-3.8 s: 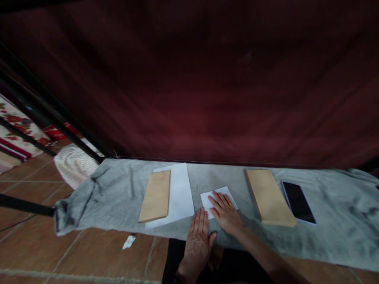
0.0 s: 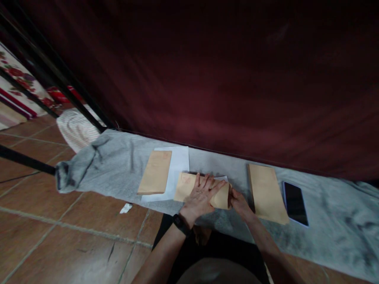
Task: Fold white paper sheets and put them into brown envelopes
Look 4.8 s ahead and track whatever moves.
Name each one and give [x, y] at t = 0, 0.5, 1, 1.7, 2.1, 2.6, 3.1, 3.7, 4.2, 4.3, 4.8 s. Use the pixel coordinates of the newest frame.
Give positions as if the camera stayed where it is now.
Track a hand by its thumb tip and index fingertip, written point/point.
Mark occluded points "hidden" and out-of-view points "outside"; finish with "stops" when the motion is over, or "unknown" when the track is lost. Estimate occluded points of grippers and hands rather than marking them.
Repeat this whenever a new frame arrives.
folded white paper: [221, 179] [217, 188] [215, 188] [214, 189] [213, 189] [213, 187] [215, 187] [214, 188] [213, 187] [213, 185] [221, 192]
brown envelope: [201, 190] [183, 190] [182, 192] [170, 182] stops
left hand: [217, 206]/[223, 182] [199, 198]/[202, 172] [194, 199]/[197, 175] [178, 193]/[187, 170] [194, 194]/[196, 174] [214, 214]/[213, 195] [216, 205]/[219, 190] [211, 209]/[213, 194] [205, 203]/[213, 197] [204, 200]/[212, 196] [207, 192]/[204, 185]
right hand: [226, 195]/[221, 190] [229, 186]/[225, 185] [219, 192]/[213, 183] [206, 193]/[205, 181] [218, 191]/[219, 179] [226, 191]/[226, 180] [219, 202]/[215, 189] [226, 202]/[225, 188] [231, 200]/[223, 190] [231, 197]/[224, 192] [235, 182]/[233, 186]

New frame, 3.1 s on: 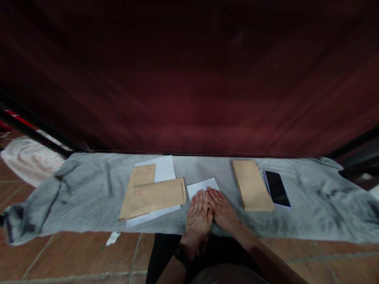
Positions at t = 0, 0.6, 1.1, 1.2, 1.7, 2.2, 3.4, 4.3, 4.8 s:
folded white paper: [204, 192] [204, 193] [202, 192] [202, 190] [210, 196] [208, 197] stops
left hand: [207, 210]/[208, 194] [203, 215]/[204, 199] [197, 210]/[204, 203] [195, 208]/[202, 202] [196, 199]/[192, 193] [194, 205]/[195, 196] [204, 204]/[199, 189] [209, 210]/[207, 195] [207, 218]/[201, 200]
right hand: [211, 206]/[204, 193] [217, 204]/[214, 190] [222, 201]/[212, 193] [221, 198]/[213, 194] [222, 183]/[221, 186] [204, 203]/[201, 191] [210, 203]/[207, 192] [214, 199]/[212, 187] [215, 202]/[214, 188]

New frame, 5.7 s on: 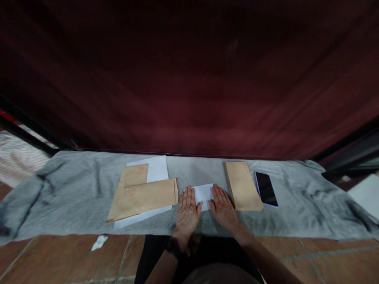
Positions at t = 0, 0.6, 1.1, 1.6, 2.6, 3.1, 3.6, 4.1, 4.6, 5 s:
folded white paper: [201, 197] [200, 198] [200, 198] [202, 198] [202, 198] [201, 199] [205, 184] [199, 187] [197, 193] [199, 190]
brown envelope: [145, 198] [145, 198] [146, 197] [144, 200] [153, 201] stops
left hand: [199, 203]/[193, 189] [172, 208]/[170, 185] [162, 210]/[164, 182] [162, 209]/[162, 181] [164, 211]/[165, 183] [165, 212]/[165, 184] [165, 211]/[164, 183] [166, 210]/[164, 185] stops
right hand: [212, 202]/[212, 188] [211, 199]/[213, 189] [212, 199]/[211, 188] [169, 200]/[167, 192] [183, 193]/[179, 191] [211, 198]/[213, 192] [217, 187]/[217, 190] [210, 188]/[209, 191] [209, 192]/[210, 196] [210, 189]/[209, 192]

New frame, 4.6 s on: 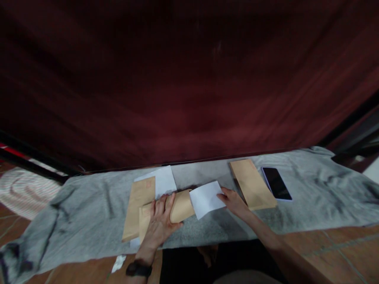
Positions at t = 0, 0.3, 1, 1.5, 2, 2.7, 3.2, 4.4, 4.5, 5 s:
brown envelope: [166, 213] [167, 213] [176, 210] [188, 205] [190, 205] [190, 208] [189, 207] [196, 194] stops
left hand: [179, 220]/[173, 194] [178, 222]/[175, 195] [187, 221]/[184, 192] [201, 221]/[200, 191] [202, 220]/[200, 192] [198, 221]/[198, 192] [197, 223]/[197, 193] [193, 211]/[181, 199] [192, 213]/[184, 207] [208, 212]/[202, 209]
right hand: [219, 196]/[220, 200] [219, 192]/[218, 195] [207, 201]/[206, 207] [210, 206]/[207, 207] [214, 204]/[213, 204] [214, 204]/[212, 205] [214, 205]/[212, 206] [216, 198]/[214, 199] stops

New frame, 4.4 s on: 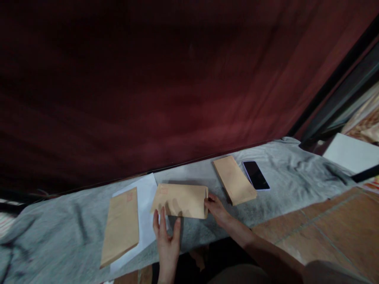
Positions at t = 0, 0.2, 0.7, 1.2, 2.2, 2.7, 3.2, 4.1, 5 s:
brown envelope: [181, 200] [179, 201] [181, 201] [185, 197] [188, 195] [186, 199] stops
left hand: [177, 219]/[164, 208] [178, 220]/[169, 216] [194, 217]/[188, 214] [193, 212]/[188, 209] [198, 216]/[183, 204] [194, 221]/[180, 210] [187, 209]/[187, 198] [193, 199]/[191, 186] [203, 230]/[200, 213]
right hand: [201, 200]/[200, 202] [200, 200]/[199, 202] [201, 201]/[198, 202] [202, 204]/[200, 206] [198, 210]/[199, 212] [204, 209]/[205, 217] [200, 216]/[192, 206] [202, 212]/[192, 209] [197, 214]/[189, 209]

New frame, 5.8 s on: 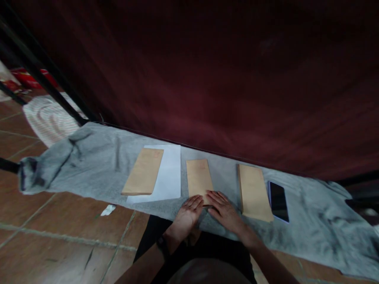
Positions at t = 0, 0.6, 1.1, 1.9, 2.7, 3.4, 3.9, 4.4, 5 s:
brown envelope: [200, 182] [201, 182] [200, 181] [199, 183] [201, 179] [255, 187] [257, 190] stops
left hand: [197, 212]/[206, 203] [194, 212]/[203, 204] [205, 211]/[208, 197] [204, 181]/[205, 170] [201, 197]/[192, 180] [209, 206]/[210, 202] [210, 209]/[211, 205] [199, 201]/[201, 192] [140, 184]/[125, 179]
right hand: [209, 211]/[204, 197] [203, 219]/[200, 203] [209, 219]/[208, 202] [209, 219]/[204, 205] [205, 210]/[204, 196] [255, 203]/[254, 208] [260, 208]/[255, 214] [247, 213]/[237, 216] [177, 186]/[179, 191]

